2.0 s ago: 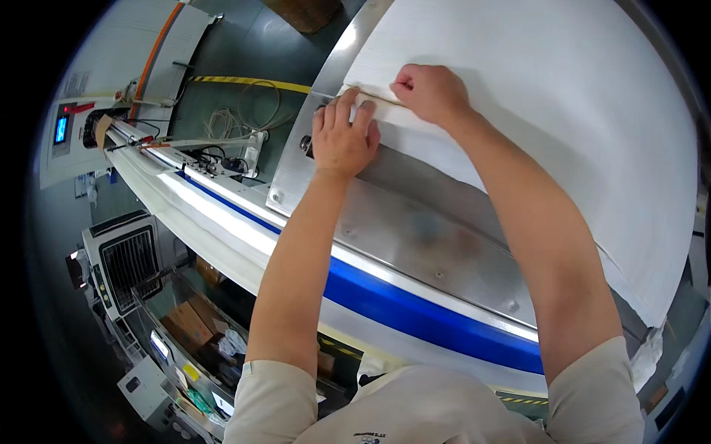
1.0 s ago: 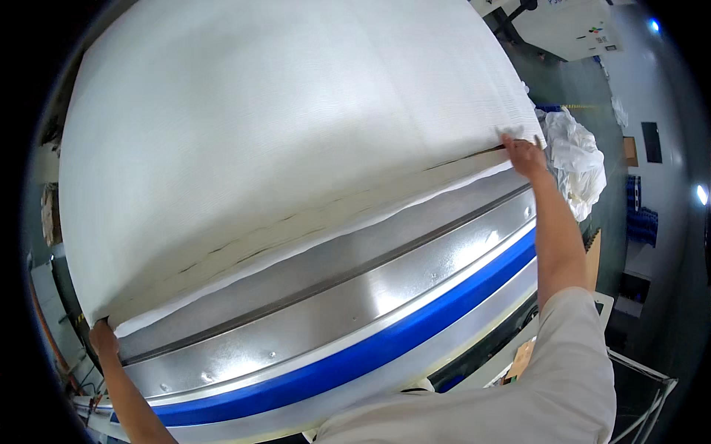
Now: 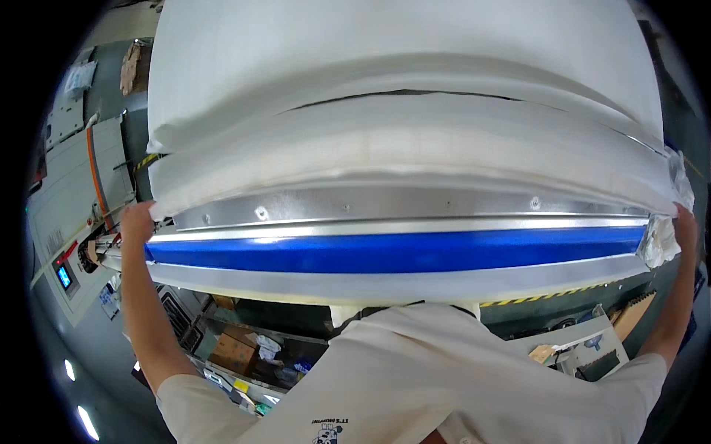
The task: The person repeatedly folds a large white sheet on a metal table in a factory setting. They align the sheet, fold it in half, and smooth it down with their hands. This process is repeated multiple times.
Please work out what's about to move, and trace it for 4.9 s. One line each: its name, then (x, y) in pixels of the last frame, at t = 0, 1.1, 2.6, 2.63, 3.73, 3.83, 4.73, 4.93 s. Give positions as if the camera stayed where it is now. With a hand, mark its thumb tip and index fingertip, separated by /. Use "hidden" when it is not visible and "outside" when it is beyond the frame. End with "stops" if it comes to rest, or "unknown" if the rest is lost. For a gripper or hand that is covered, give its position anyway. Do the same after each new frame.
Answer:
long bundle of folded white sheets: (411, 150) (399, 254) (276, 260) (276, 260) (276, 260) (276, 260) hidden hidden
long bundle of folded white sheets: hidden hidden hidden hidden (221, 113) (224, 111) (361, 100) (429, 96)
left hand: (145, 216)/(151, 203) (196, 243)/(190, 235) (220, 163)/(207, 158) (221, 162)/(208, 156) (179, 139)/(163, 130) (181, 138)/(166, 128) (178, 152)/(181, 142) (171, 148)/(174, 143)
right hand: (678, 220)/(677, 202) (638, 265)/(638, 268) (326, 116)/(335, 111) (298, 115)/(307, 109) (179, 106)/(185, 100) (179, 105)/(185, 100) (531, 82)/(543, 108) (601, 104)/(604, 128)

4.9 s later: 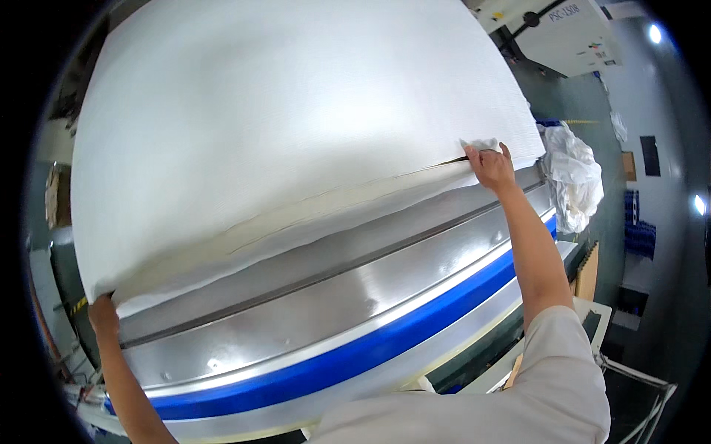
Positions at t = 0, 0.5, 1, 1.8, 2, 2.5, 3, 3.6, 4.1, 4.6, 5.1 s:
long bundle of folded white sheets: (322, 216) (335, 233) (319, 240) (347, 358) (322, 366) (386, 332) (391, 317) (403, 337) (346, 360) (277, 387) (197, 408)
left hand: (107, 300)/(109, 294) (102, 312)/(102, 307) (87, 334)/(89, 322) (179, 409)/(175, 410) (165, 413)/(163, 413) (178, 395)/(171, 386) (173, 384)/(168, 378) (187, 368)/(180, 360) (449, 316)/(449, 304) (384, 314)/(373, 313) (236, 340)/(229, 333)
right hand: (474, 150)/(484, 166) (528, 160)/(527, 157) (576, 166)/(568, 154) (556, 248)/(558, 248) (550, 246)/(551, 246) (549, 255)/(548, 250) (545, 243)/(544, 240) (543, 257)/(536, 251) (513, 297)/(506, 290) (447, 331)/(441, 316) (403, 327)/(408, 321)

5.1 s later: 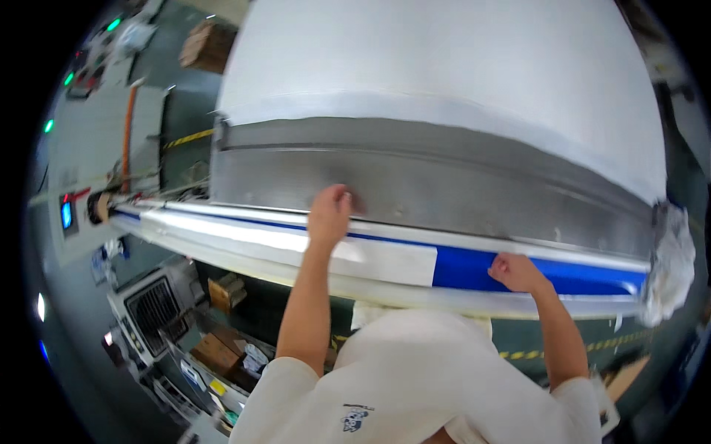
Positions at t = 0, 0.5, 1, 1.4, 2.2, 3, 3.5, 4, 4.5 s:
long bundle of folded white sheets: hidden hidden hidden (302, 98) (373, 114) (500, 142) (434, 139) (423, 143) (431, 140)
left hand: (346, 196)/(342, 189) (293, 153)/(282, 142) (293, 152)/(282, 140) (276, 138)/(262, 123) (241, 132)/(239, 114) (228, 118)/(229, 120) (224, 131)/(227, 129) (231, 129)/(234, 131) (215, 129)/(222, 124)
right hand: (492, 271)/(498, 271) (364, 154)/(372, 151) (257, 87)/(265, 84) (262, 82)/(269, 79) (373, 100)/(388, 103) (645, 198)/(644, 197) (651, 204)/(651, 199) (650, 207)/(649, 199) (662, 212)/(660, 202)

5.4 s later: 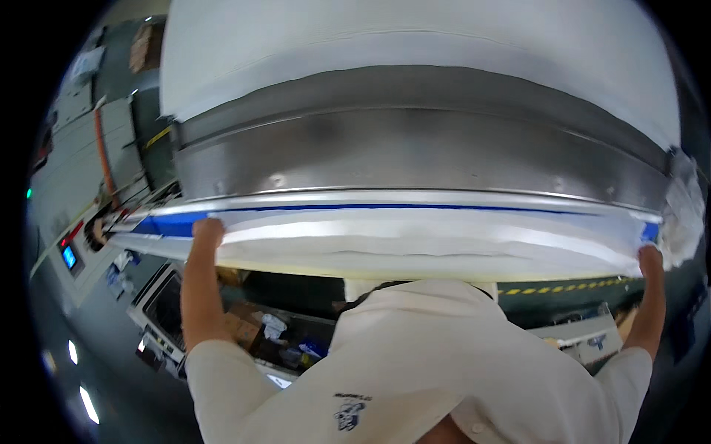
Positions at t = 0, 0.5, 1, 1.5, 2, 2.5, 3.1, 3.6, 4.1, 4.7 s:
long bundle of folded white sheets: (422, 235) (428, 228) (362, 224) (362, 224) (362, 224) (362, 224) (362, 224) hidden hidden hidden
long bundle of folded white sheets: hidden hidden hidden hidden hidden (237, 76) (242, 77) (273, 78) (392, 61) (492, 77)
left hand: (215, 235)/(214, 234) (204, 209)/(203, 200) (217, 193)/(212, 183) (237, 127)/(225, 119) (241, 123)/(228, 115) (207, 113)/(190, 106) (196, 107)/(184, 98) (195, 120)/(187, 104) (195, 112)/(198, 108) (176, 120)/(179, 120)
right hand: (643, 256)/(643, 258) (619, 263)/(619, 250) (597, 236)/(603, 230) (441, 118)/(448, 114) (195, 76)/(201, 70) (196, 71)/(201, 67) (197, 69)/(203, 64) (199, 86)/(207, 82) (569, 67)/(581, 92) (661, 149)/(660, 144)

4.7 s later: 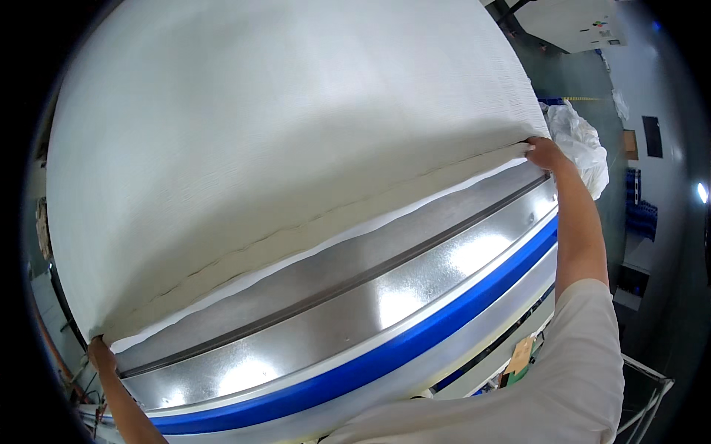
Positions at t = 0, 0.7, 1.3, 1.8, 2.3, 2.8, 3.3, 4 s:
long bundle of folded white sheets: (322, 225) (277, 297) (346, 376) (319, 378) (356, 356) (248, 399) stops
left hand: (98, 337)/(100, 334) (94, 381)/(93, 368) (180, 435)/(179, 433) (158, 416)/(154, 413) (162, 400)/(158, 393) (144, 356)/(132, 353) (140, 343)/(128, 338) (113, 337)/(96, 334)
right hand: (530, 150)/(527, 143) (586, 158)/(578, 145) (564, 246)/(561, 243) (558, 246)/(558, 244) (529, 267)/(526, 254) (453, 258)/(457, 253) (108, 312)/(109, 302) (93, 300)/(95, 291)

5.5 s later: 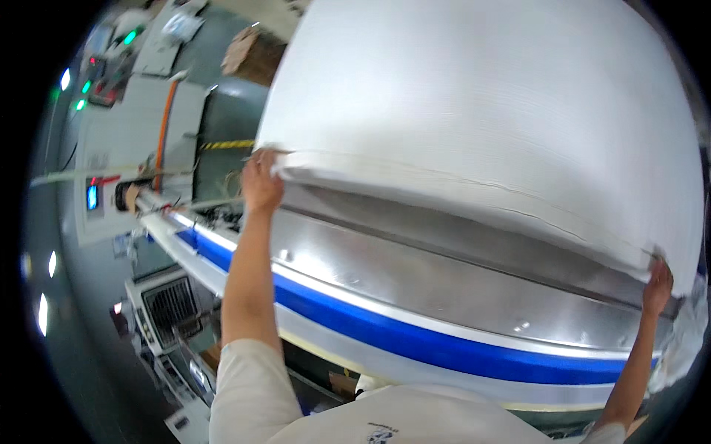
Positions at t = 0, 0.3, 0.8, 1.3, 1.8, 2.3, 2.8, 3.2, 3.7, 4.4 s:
long bundle of folded white sheets: (461, 196) (418, 190) (361, 175) (351, 170) (372, 189) (509, 220) (568, 240) (550, 234) (501, 337) (428, 341)
left hand: (277, 173)/(278, 151) (286, 174)/(277, 153) (292, 171)/(285, 152) (293, 172)/(284, 153) (286, 182)/(283, 167) (280, 166)/(286, 160) (256, 166)/(258, 163) (254, 170)/(260, 163) (234, 254)/(245, 246) (243, 268)/(238, 265)
right hand: (658, 270)/(662, 261) (625, 230)/(625, 220) (317, 149)/(326, 142) (312, 137)/(323, 133) (315, 169)/(326, 168) (635, 244)/(632, 259) (676, 289)/(676, 286) (686, 302)/(685, 291) (671, 361)/(671, 351) (635, 387)/(637, 387)

